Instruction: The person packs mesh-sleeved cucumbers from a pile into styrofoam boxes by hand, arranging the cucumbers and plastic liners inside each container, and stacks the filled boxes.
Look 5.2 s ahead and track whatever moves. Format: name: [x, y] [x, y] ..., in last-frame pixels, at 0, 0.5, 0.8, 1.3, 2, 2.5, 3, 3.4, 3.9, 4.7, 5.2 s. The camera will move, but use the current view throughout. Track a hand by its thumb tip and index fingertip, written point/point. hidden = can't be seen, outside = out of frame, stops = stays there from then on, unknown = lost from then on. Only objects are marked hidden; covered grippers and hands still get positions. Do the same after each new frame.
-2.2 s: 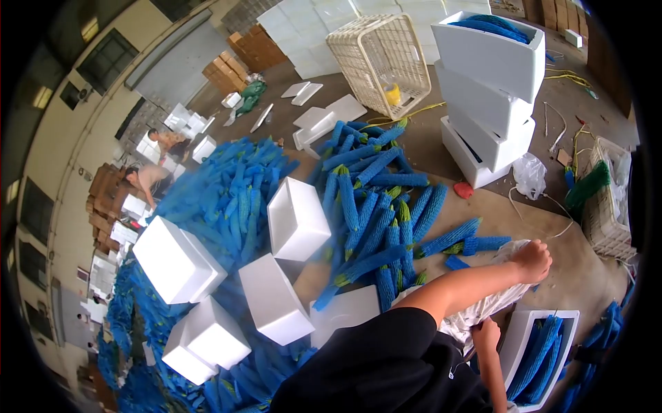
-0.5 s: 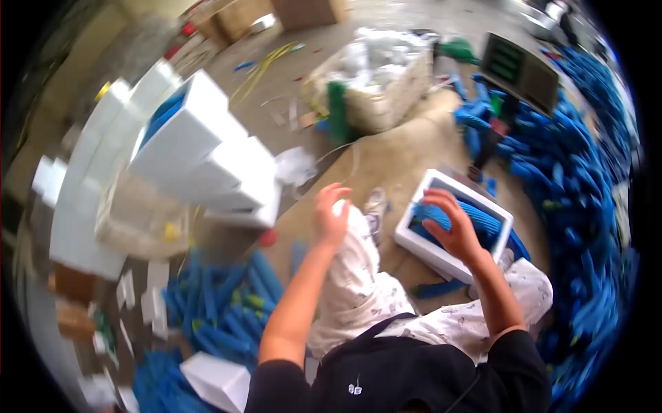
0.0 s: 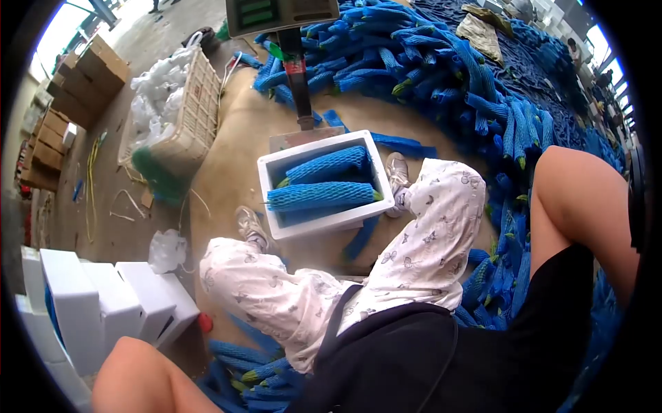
cucumber in blue mesh sleeve: [323, 195] [323, 195] [317, 200] [314, 186] [333, 193] [337, 198] [331, 194] [329, 192] [329, 188] [328, 191] [140, 222]

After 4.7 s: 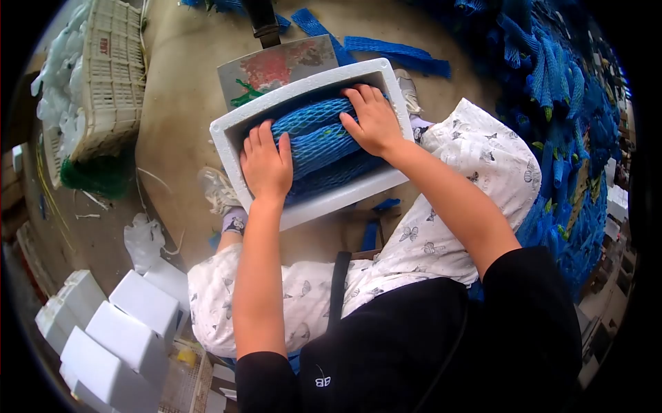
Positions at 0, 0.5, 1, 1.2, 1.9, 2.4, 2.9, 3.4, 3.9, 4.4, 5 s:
white styrofoam box: [313, 145] [308, 150] [255, 162] [181, 185] [173, 183] [131, 207] [119, 220] stops
cucumber in blue mesh sleeve: [321, 145] [104, 229] stops
clear plastic bag: [144, 243] [144, 243] [144, 243] [144, 243] [169, 256] [174, 263] [159, 260] [116, 309] hidden hidden hidden
left hand: [285, 136]/[270, 122] [261, 159]/[221, 148] [204, 196]/[198, 188] [148, 228]/[147, 223] [200, 265]/[197, 264] [219, 263]/[205, 263] [179, 263]/[177, 266] [109, 302]/[106, 291] [258, 326]/[248, 328] [292, 264]/[280, 256] [329, 312]/[320, 308]
right hand: [342, 115]/[345, 92] [368, 108]/[374, 83] [358, 134]/[361, 116] [231, 161]/[238, 141] [204, 171]/[209, 156] [140, 226]/[148, 200] [240, 222]/[238, 214] [258, 260]/[256, 244] [307, 255]/[295, 242] [496, 228]/[505, 223] [448, 226]/[447, 224]

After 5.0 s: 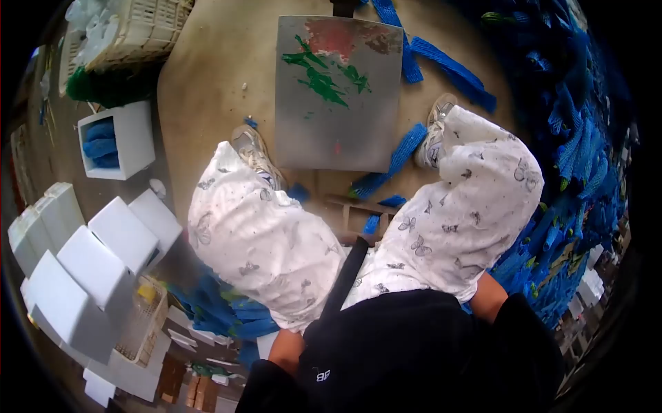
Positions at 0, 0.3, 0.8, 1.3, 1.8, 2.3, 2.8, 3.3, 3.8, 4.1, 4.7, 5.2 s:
cucumber in blue mesh sleeve: hidden hidden [230, 239] [233, 206] [174, 236] [369, 147] [338, 173] [367, 200] [395, 225] [359, 221] [299, 214] [299, 214]
cucumber in blue mesh sleeve: [393, 163] [393, 163] [393, 163] [399, 164] [414, 132] [452, 148] [367, 196] [365, 218] [362, 245] [360, 264] stops
white styrofoam box: [277, 348] [277, 348] [277, 348] [277, 348] [277, 348] [277, 348] [277, 348] [283, 352] [285, 357] [187, 352] [387, 40] [401, 82]
cucumber in blue mesh sleeve: hidden hidden hidden hidden hidden hidden hidden [301, 284] [301, 284] [301, 284] [305, 275] [273, 321]
left hand: [307, 288]/[299, 281] [319, 278]/[312, 269] [242, 232]/[227, 232] [256, 222]/[262, 217] [209, 238]/[210, 228] [415, 259]/[410, 225] [296, 329]/[287, 329] [297, 354]/[299, 368] [270, 354]/[275, 356] [238, 383]/[233, 384] [312, 274]/[306, 275] [278, 311]/[270, 318]
right hand: [441, 243]/[440, 241] [479, 186]/[476, 179] [397, 196]/[408, 189] [385, 169]/[390, 173] [405, 141]/[410, 144] [426, 227]/[424, 152] [346, 207]/[348, 193] [353, 221]/[351, 201] [382, 217]/[381, 190] [353, 236]/[351, 187] [588, 114]/[595, 78] [517, 85]/[507, 53]

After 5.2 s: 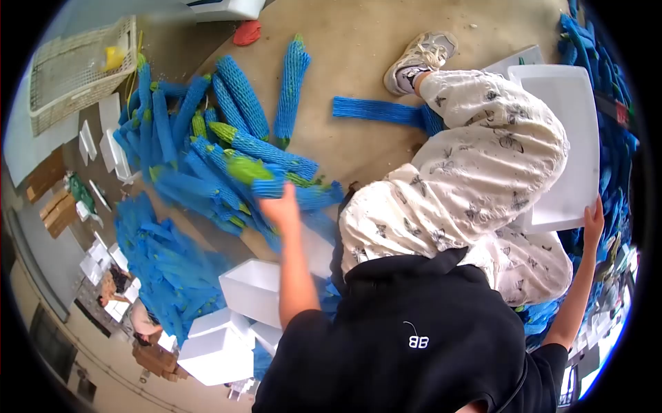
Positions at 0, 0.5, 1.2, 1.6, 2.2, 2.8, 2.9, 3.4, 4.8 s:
cucumber in blue mesh sleeve: [495, 203] [495, 203] [495, 203] [495, 203] [495, 203] hidden hidden hidden [532, 175]
white styrofoam box: [559, 145] [550, 120] [545, 125] [544, 133] [544, 126] [534, 133] [532, 133] [527, 136] [515, 101]
cucumber in blue mesh sleeve: [271, 186] [307, 197] hidden hidden hidden hidden hidden hidden hidden
left hand: [285, 180]/[259, 180] [323, 192]/[311, 196] [285, 152]/[281, 142] [334, 190]/[328, 180] [336, 182]/[335, 170] unknown
right hand: [588, 209]/[595, 194] [560, 215]/[563, 202] [564, 182]/[578, 171] [554, 222]/[563, 208] [508, 185]/[526, 168] [516, 192]/[522, 171] [516, 191]/[523, 170] [515, 194]/[521, 170] [534, 170]/[539, 182]

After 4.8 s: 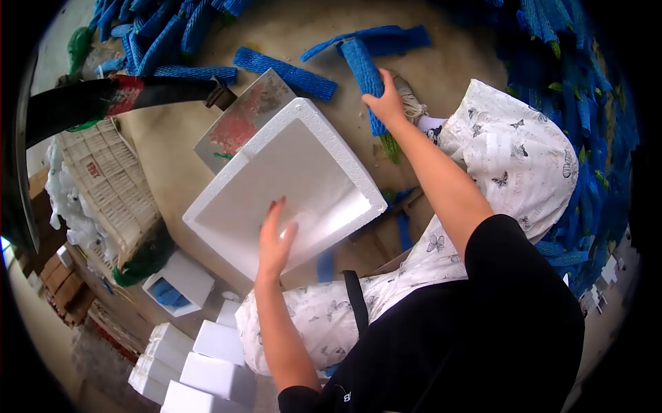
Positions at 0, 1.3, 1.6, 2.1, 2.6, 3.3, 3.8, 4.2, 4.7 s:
cucumber in blue mesh sleeve: [369, 218] [369, 218] [369, 218] [358, 227] [267, 197] [279, 181] [280, 176] [274, 184] [276, 178]
cucumber in blue mesh sleeve: [369, 93] [271, 159] stops
clear plastic bag with bottle inside: [316, 212] [310, 203] [311, 195] [310, 190] [297, 212] stops
left hand: [303, 231]/[284, 202] [315, 211]/[305, 179] [299, 193]/[278, 168] [294, 190]/[276, 169] [288, 238]/[280, 225] [265, 210]/[252, 190] [258, 197]/[253, 195] [311, 198]/[293, 184] [318, 192]/[305, 188]
right hand: [360, 95]/[377, 67] [291, 155]/[274, 142] [384, 221]/[379, 217] [384, 233]/[370, 215] [276, 217]/[280, 200] [319, 178]/[310, 164] [322, 173]/[316, 160] [320, 162]/[310, 152] [330, 164]/[331, 161]

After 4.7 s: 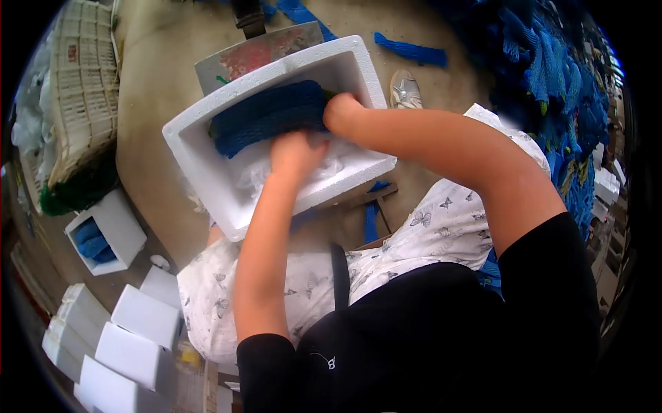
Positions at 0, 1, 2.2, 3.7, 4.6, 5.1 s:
cucumber in blue mesh sleeve: hidden hidden [405, 124] [297, 118] [284, 130] hidden
cucumber in blue mesh sleeve: hidden [387, 103] [387, 103] [387, 103] [261, 150] [252, 163]
left hand: [326, 148]/[309, 143] [311, 134]/[320, 114] [293, 179]/[293, 156] [280, 141]/[285, 100] [248, 189]/[240, 164] [296, 165]/[302, 130]
right hand: [341, 127]/[340, 126] outside [419, 138]/[411, 111] [411, 68]/[413, 59] [317, 151]/[290, 144] [326, 140]/[319, 138]

